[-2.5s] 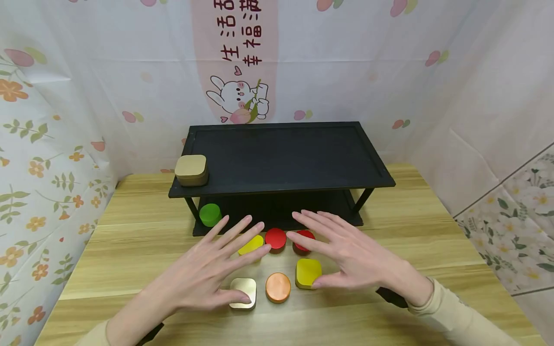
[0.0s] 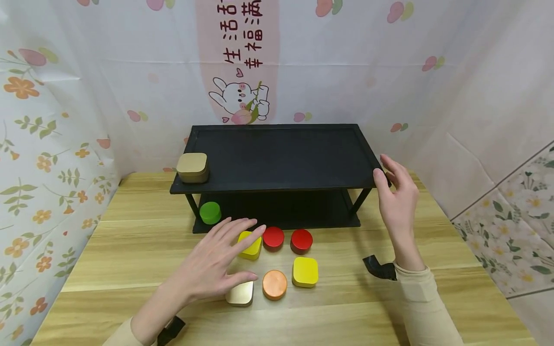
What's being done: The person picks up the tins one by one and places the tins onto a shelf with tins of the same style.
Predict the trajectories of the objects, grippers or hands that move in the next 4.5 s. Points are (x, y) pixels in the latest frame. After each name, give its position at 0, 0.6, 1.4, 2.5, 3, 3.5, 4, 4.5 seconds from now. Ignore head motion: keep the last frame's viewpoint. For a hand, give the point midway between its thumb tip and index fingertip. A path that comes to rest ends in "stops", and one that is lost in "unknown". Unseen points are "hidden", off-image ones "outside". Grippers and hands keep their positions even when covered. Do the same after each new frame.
gold square tin: (240, 293) (240, 293) (240, 293) (240, 293) (241, 294) (241, 294) (240, 293) (238, 278)
left hand: (263, 254) (257, 256) (249, 268) (248, 283) (248, 292) (248, 297) (248, 295) (244, 280)

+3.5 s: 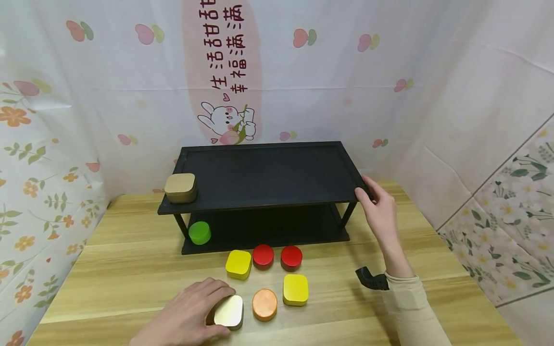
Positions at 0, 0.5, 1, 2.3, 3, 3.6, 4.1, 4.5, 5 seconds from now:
gold square tin: (229, 312) (228, 311) (225, 296) (228, 252) (232, 223) (227, 197) (228, 188) stops
left hand: (236, 315) (236, 314) (231, 297) (233, 255) (237, 226) (231, 199) (233, 189) stops

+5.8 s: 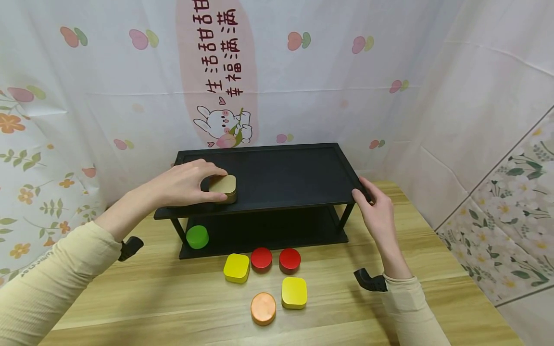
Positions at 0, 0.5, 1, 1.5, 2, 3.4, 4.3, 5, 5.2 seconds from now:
left hand: (228, 187) (229, 184) (238, 190) (250, 217) (255, 242) (247, 264) (243, 271) stops

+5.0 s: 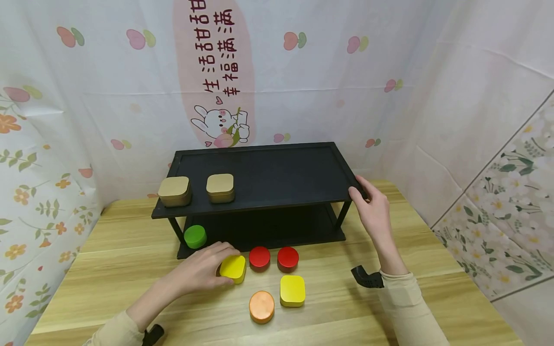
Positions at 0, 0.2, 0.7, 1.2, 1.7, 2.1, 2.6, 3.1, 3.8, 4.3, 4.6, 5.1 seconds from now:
yellow square tin: (233, 269) (232, 267) (236, 263) (244, 256) (249, 250) (252, 243) (259, 230) (265, 218) (269, 197) (267, 188) stops
left hand: (239, 271) (239, 270) (243, 267) (253, 260) (257, 252) (261, 246) (268, 232) (272, 220) (275, 199) (273, 188) (273, 185) (272, 184)

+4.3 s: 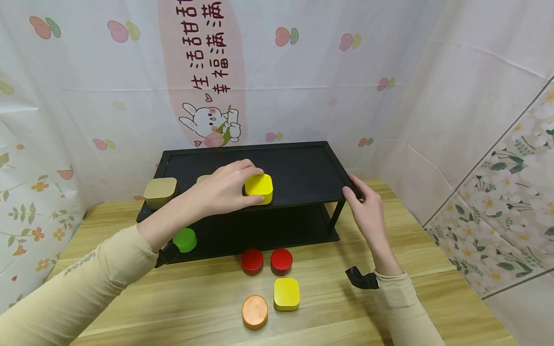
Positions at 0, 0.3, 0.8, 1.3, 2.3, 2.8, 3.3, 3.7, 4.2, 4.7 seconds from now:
left hand: (266, 188) (266, 185) (264, 184) (263, 183) (274, 183) (285, 198) (294, 237) (298, 261) (302, 274) (301, 282)

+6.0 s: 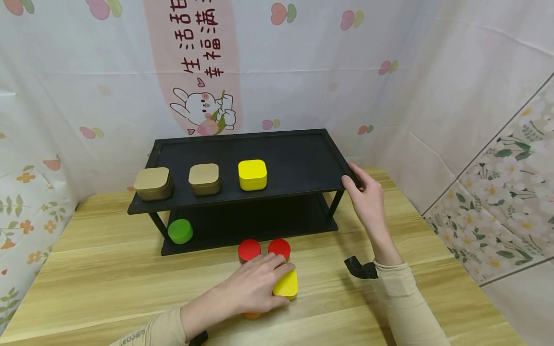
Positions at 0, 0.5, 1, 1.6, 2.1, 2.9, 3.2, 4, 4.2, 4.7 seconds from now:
yellow square tin: (286, 284) (285, 284) (286, 284) (288, 278) (288, 271) (294, 253) (296, 243) (304, 210) (303, 201) (302, 183)
left hand: (295, 287) (295, 288) (296, 285) (298, 280) (297, 272) (303, 252) (305, 243) (313, 209) (312, 201) (311, 182)

